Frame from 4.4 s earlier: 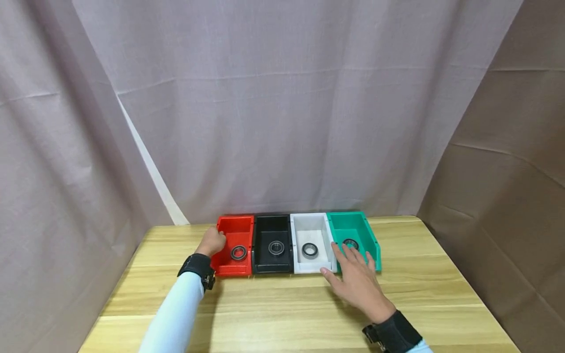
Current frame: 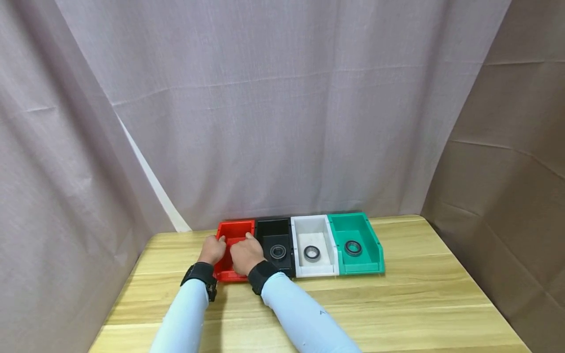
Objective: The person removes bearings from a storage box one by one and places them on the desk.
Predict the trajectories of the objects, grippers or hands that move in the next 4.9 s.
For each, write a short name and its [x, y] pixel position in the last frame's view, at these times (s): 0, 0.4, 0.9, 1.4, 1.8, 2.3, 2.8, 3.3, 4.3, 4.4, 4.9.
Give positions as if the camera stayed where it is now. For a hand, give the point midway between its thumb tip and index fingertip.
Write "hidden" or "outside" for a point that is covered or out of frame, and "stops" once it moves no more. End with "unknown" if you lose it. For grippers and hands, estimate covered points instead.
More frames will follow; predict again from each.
metal ball bearing: hidden hidden hidden hidden [236, 255] [233, 254] [233, 255] [234, 257] [229, 296] [229, 299] [227, 305]
right hand: [249, 262] [248, 263] [247, 262] [246, 260] [243, 259] [237, 255] [237, 254] [238, 257] [236, 296] [236, 301] [235, 311]

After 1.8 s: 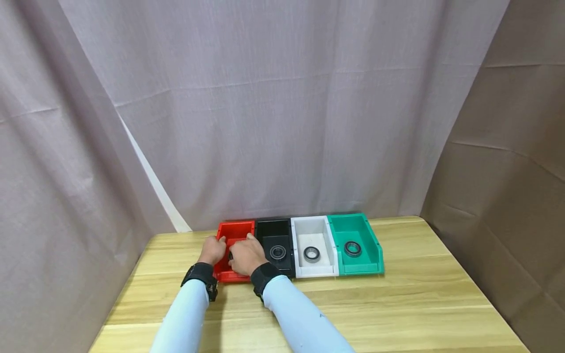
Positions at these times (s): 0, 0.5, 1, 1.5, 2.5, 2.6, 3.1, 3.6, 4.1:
metal ball bearing: [236, 256] [234, 255] [233, 256] [234, 258] [229, 296] [229, 299] [228, 305] [228, 309] [228, 311]
right hand: [243, 260] [238, 255] [238, 255] [238, 258] [236, 297] [236, 301] [235, 312] [236, 315] [236, 318]

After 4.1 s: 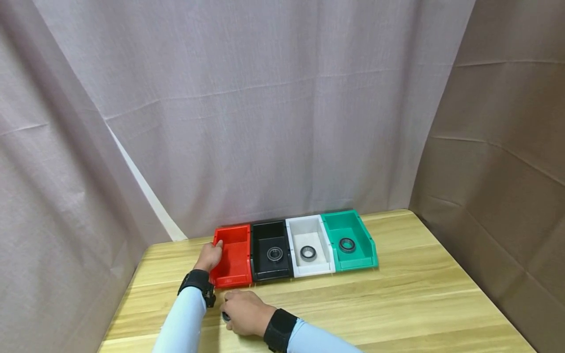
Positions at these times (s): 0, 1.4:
right hand: [237, 321] [253, 274]

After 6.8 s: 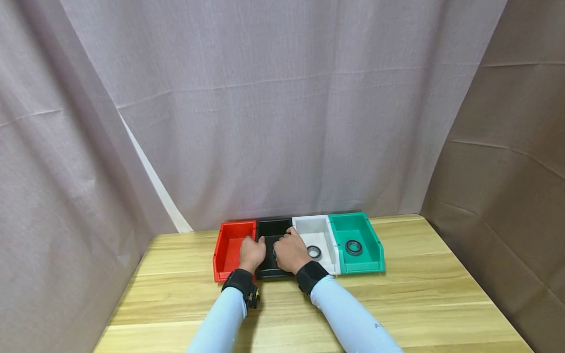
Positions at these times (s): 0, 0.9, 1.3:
right hand: [289, 255] [283, 252] [279, 248]

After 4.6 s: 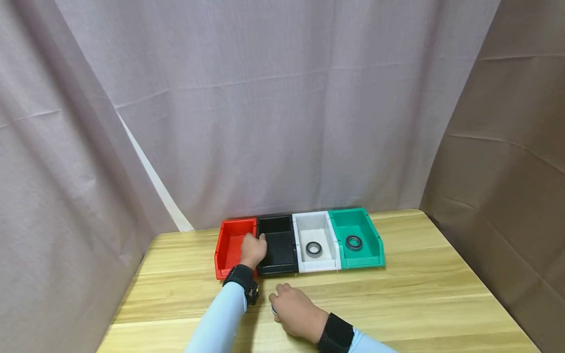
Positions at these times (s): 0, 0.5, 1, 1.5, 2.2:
right hand: [286, 311] [286, 311] [285, 309] [285, 310] [300, 278]

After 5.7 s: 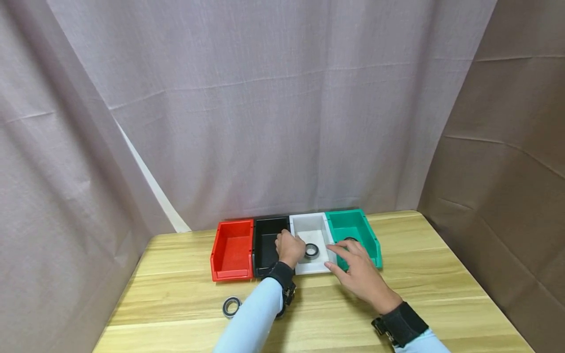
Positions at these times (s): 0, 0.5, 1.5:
right hand: [335, 253] [331, 250] [315, 246]

